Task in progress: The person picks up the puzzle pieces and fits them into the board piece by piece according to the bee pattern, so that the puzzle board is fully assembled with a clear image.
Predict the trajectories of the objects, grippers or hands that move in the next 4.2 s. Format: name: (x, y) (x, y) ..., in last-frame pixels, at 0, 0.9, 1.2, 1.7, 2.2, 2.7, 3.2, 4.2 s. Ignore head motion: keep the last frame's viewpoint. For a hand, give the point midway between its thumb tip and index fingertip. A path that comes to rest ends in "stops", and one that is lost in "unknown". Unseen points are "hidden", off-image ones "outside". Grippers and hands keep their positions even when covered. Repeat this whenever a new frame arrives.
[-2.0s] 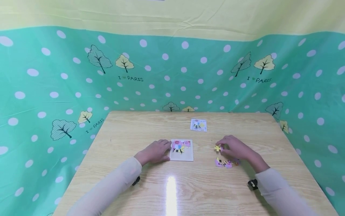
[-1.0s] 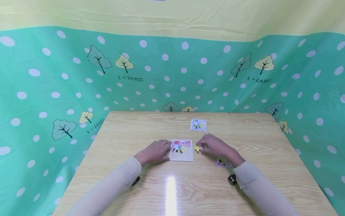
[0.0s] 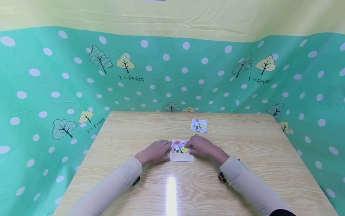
pink puzzle piece with bee tail: (220, 164) (220, 164) (220, 164) (220, 164) (220, 164) (219, 163) (219, 164) (202, 159)
right hand: (185, 151) (186, 151) (188, 150) (200, 152) (210, 157) (217, 164) (217, 166) (201, 161)

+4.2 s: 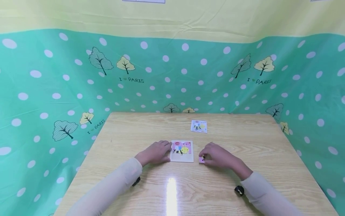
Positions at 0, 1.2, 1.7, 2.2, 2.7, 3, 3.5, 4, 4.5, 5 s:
pink puzzle piece with bee tail: (202, 159) (176, 157) stops
right hand: (200, 161) (174, 159) (173, 157) (173, 158) (173, 157) (178, 157) (192, 156) (207, 157) (220, 162) (226, 167)

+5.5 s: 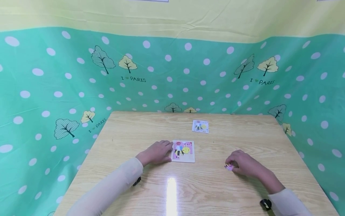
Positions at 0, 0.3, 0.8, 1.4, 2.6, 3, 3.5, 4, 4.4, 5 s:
pink puzzle piece with bee stripes: (229, 167) (229, 167) (212, 161) (197, 158) (182, 156) stops
right hand: (228, 169) (227, 169) (211, 163) (195, 160) (180, 158) (181, 159) (181, 158) (187, 155) (198, 155) (217, 154)

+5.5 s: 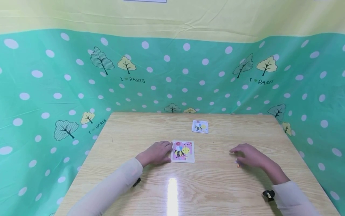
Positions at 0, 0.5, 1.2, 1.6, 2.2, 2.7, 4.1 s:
pink puzzle piece with orange patch: (238, 164) (238, 163) (237, 162) (237, 162) (219, 157) (204, 157) (188, 157)
right hand: (232, 158) (236, 164) (235, 164) (235, 163) (218, 158) (203, 158) (186, 159)

